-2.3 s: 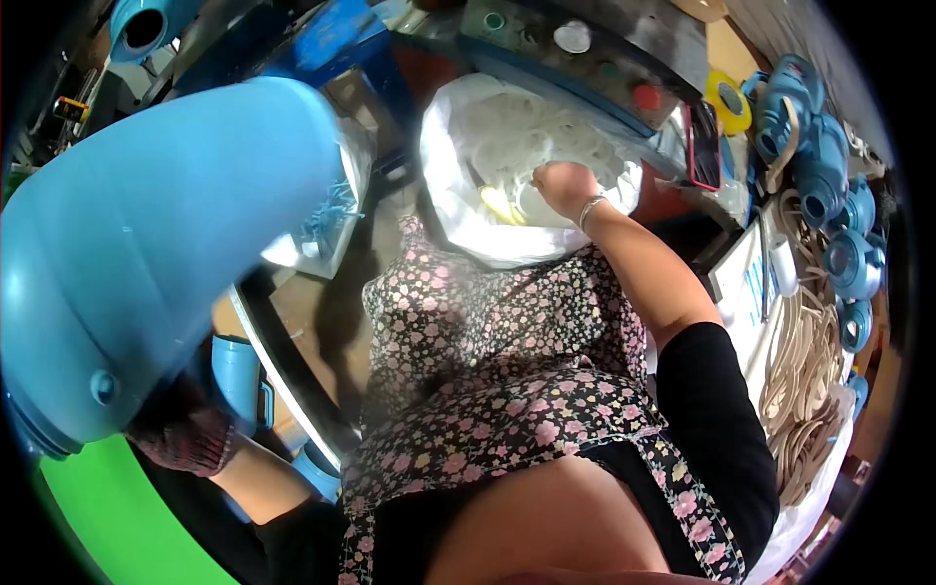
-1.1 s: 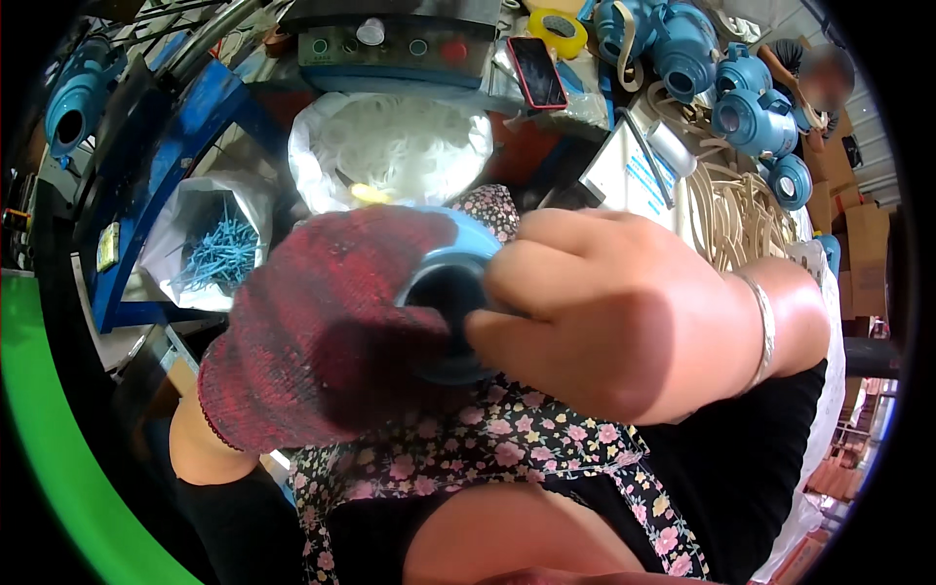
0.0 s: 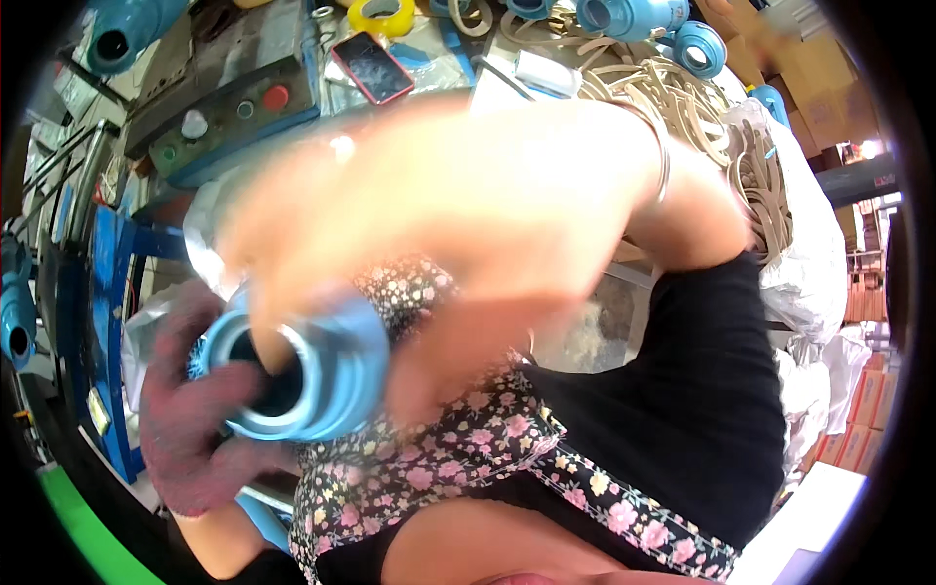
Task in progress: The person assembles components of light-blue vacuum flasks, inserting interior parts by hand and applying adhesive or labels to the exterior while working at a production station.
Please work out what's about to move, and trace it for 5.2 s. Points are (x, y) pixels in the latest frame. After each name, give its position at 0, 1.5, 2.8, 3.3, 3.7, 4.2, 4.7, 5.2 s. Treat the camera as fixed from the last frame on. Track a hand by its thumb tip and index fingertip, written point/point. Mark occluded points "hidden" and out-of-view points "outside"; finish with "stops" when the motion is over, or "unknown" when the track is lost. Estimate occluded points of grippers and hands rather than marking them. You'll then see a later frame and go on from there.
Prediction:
light-blue flask shell: (300, 363) (184, 347) (36, 336) hidden hidden hidden hidden hidden
light-blue flask shell: (16, 307) (16, 307) (162, 502) (184, 488) (99, 471) (338, 125) (136, 93) hidden
light-blue flask shell: (129, 29) (129, 29) (129, 29) (129, 29) (129, 29) (103, 22) (123, 400) (214, 455)
left hand: (294, 436)/(231, 318) (166, 351)/(145, 318) outside (246, 583)/outside (120, 501)/(91, 494) (101, 58)/(108, 65) (128, 563)/(116, 539) (186, 553)/(161, 525)
right hand: (479, 84)/(466, 56) (342, 353)/(277, 274) (32, 342)/(47, 332) unknown

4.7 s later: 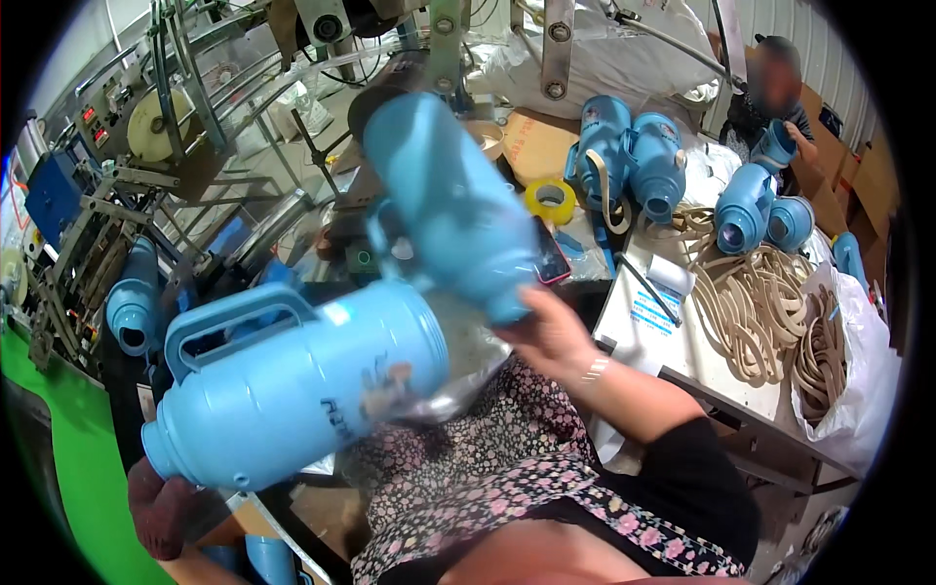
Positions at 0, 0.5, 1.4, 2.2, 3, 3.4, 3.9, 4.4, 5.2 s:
light-blue flask shell: (450, 202) (396, 112) (398, 145) stops
light-blue flask shell: (300, 388) (344, 472) (448, 458) (470, 421) (463, 403) (469, 401) (475, 400) (505, 413) hidden
cream curved carrying handle: hidden hidden hidden (557, 243) (434, 258) (426, 271) (426, 245) (488, 269) hidden
left hand: (180, 478)/(180, 457) (246, 516)/(237, 485) (337, 433)/(336, 400) (446, 320)/(442, 245) (393, 355)/(399, 342) (402, 344)/(409, 338) (390, 347)/(399, 335) (431, 356)/(429, 330) (369, 485)/(355, 476)
right hand: (524, 283)/(504, 278) (413, 140)/(375, 143) (743, 321)/(751, 307) (541, 243)/(537, 213) (492, 337)/(490, 341) (493, 338)/(487, 338) (514, 305)/(482, 326) (508, 440)/(528, 327) (691, 230)/(684, 222)

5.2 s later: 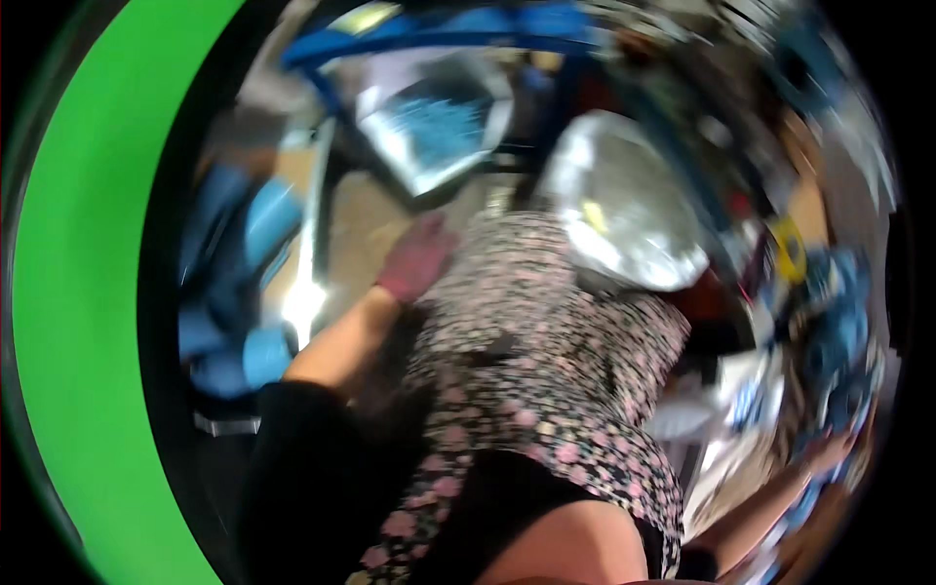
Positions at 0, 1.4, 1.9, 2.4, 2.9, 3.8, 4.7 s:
light-blue flask shell: hidden (471, 201) (553, 170) (583, 262) (583, 164) (580, 144) (644, 162)
left hand: (450, 245)/(443, 225) (479, 283)/(492, 264) (390, 159)/(429, 141) (517, 221)/(536, 207) (501, 205)/(504, 134) (511, 162)/(508, 114) (587, 257)/(612, 204)
right hand: (813, 381)/(815, 371) (519, 285)/(501, 270) (669, 255)/(651, 227) (733, 384)/(743, 381) (725, 389)/(732, 383) (714, 390)/(726, 387) (682, 198)/(669, 198)

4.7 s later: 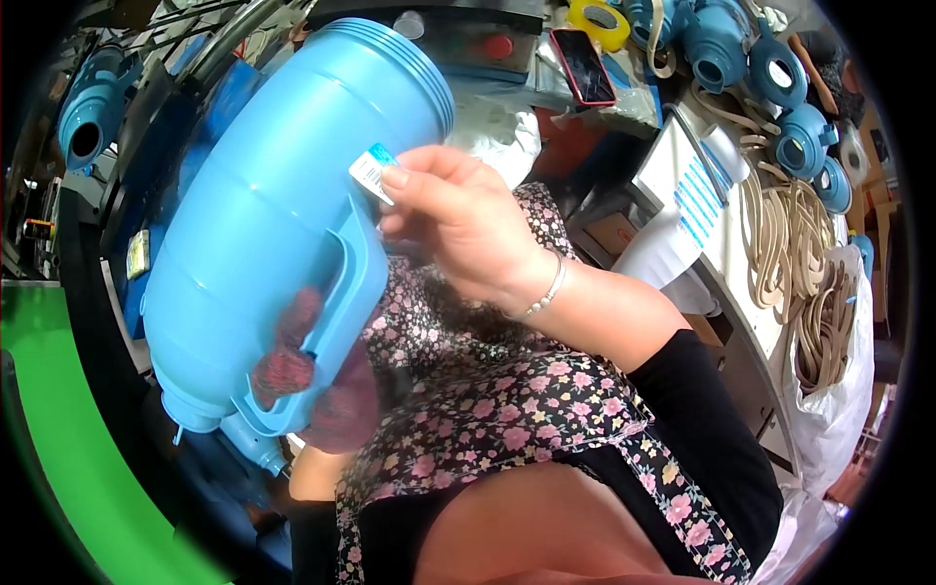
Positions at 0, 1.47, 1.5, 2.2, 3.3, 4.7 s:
light-blue flask shell: (285, 227) (332, 394) (332, 396) (265, 305) (260, 259) (509, 360)
yellow-handled knife: hidden (449, 260) (440, 264) (458, 253) (355, 248) hidden
thin blue plastic sprue: (178, 434) (397, 335) (393, 334) (378, 287) (324, 249) hidden
left hand: (325, 379)/(293, 316) (281, 416)/(269, 386) (280, 421)/(266, 392) (284, 379)/(260, 356) (240, 327)/(218, 304) (502, 405)/(489, 254)
right hand: (389, 168)/(385, 178) (459, 283)/(460, 267) (458, 274)/(465, 256) (476, 270)/(465, 245) (388, 235)/(360, 234) (656, 150)/(606, 75)

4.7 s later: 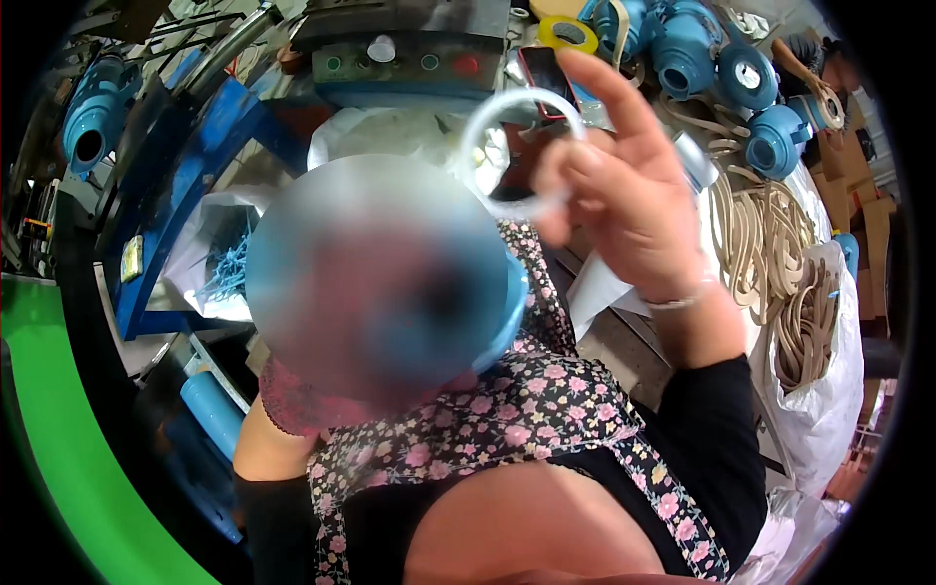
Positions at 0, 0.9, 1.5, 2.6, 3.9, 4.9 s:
light-blue flask shell: (97, 117) (97, 117) (97, 117) (181, 395) (192, 307) (605, 171)
light-blue flask shell: (439, 300) (445, 257) (449, 233) (98, 104) hidden hidden
left hand: (460, 371)/(437, 237) (485, 361)/(522, 322) (244, 153)/(234, 108) (213, 499)/(197, 502) (165, 451)/(145, 441) (379, 1)/outside
right hand: (571, 155)/(537, 98) (560, 345)/(561, 311) (558, 169)/(560, 148) (97, 108)/(112, 124) (200, 117)/(282, 145) (787, 223)/(792, 177)

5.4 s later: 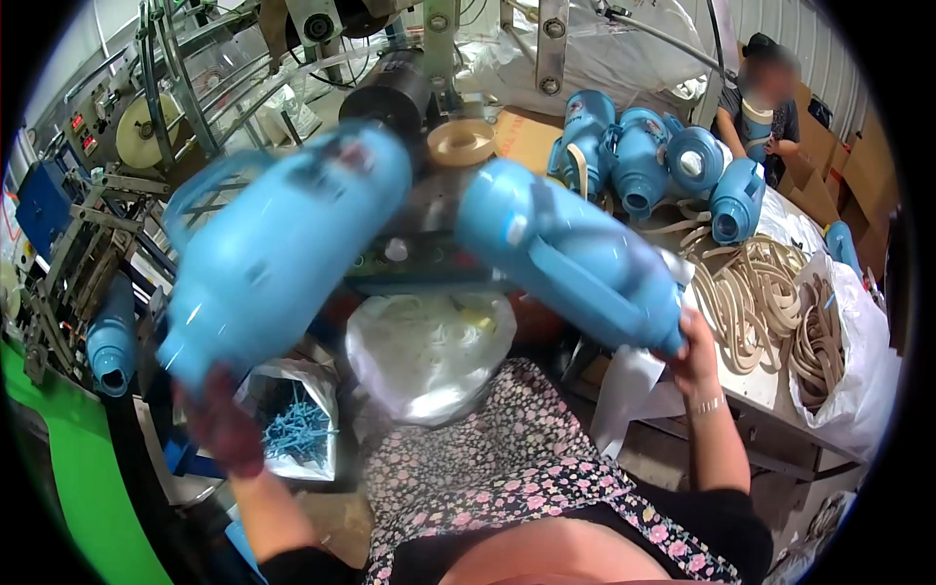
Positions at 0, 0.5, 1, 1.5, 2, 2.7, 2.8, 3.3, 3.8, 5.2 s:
light-blue flask shell: (573, 256) (363, 132) (382, 113) (385, 115) (385, 115) hidden hidden hidden hidden hidden
light-blue flask shell: (285, 249) (355, 482) (400, 465) (470, 456) (513, 431) (482, 440) (471, 439) (433, 445) (474, 454) (466, 408)
cream curved carrying handle: hidden hidden hidden hidden hidden (613, 246) (522, 260) (468, 300) (342, 310) (401, 277)
left hand: (223, 365)/(214, 345) (295, 543)/(281, 519) (260, 527)/(247, 509) (359, 489)/(355, 447) (457, 445)/(461, 404) (473, 492)/(470, 435) (468, 502)/(464, 451) (445, 506)/(454, 449) (380, 382)/(320, 320) (383, 358)/(386, 348)
right hand: (683, 315)/(673, 306) (338, 174)/(347, 185) (350, 162)/(386, 154) (690, 309)/(693, 298) (791, 297)/(798, 286) (680, 210)/(670, 209) (625, 232)/(610, 226) (488, 339)/(472, 293) (367, 369)/(361, 345) (496, 317)/(475, 324)

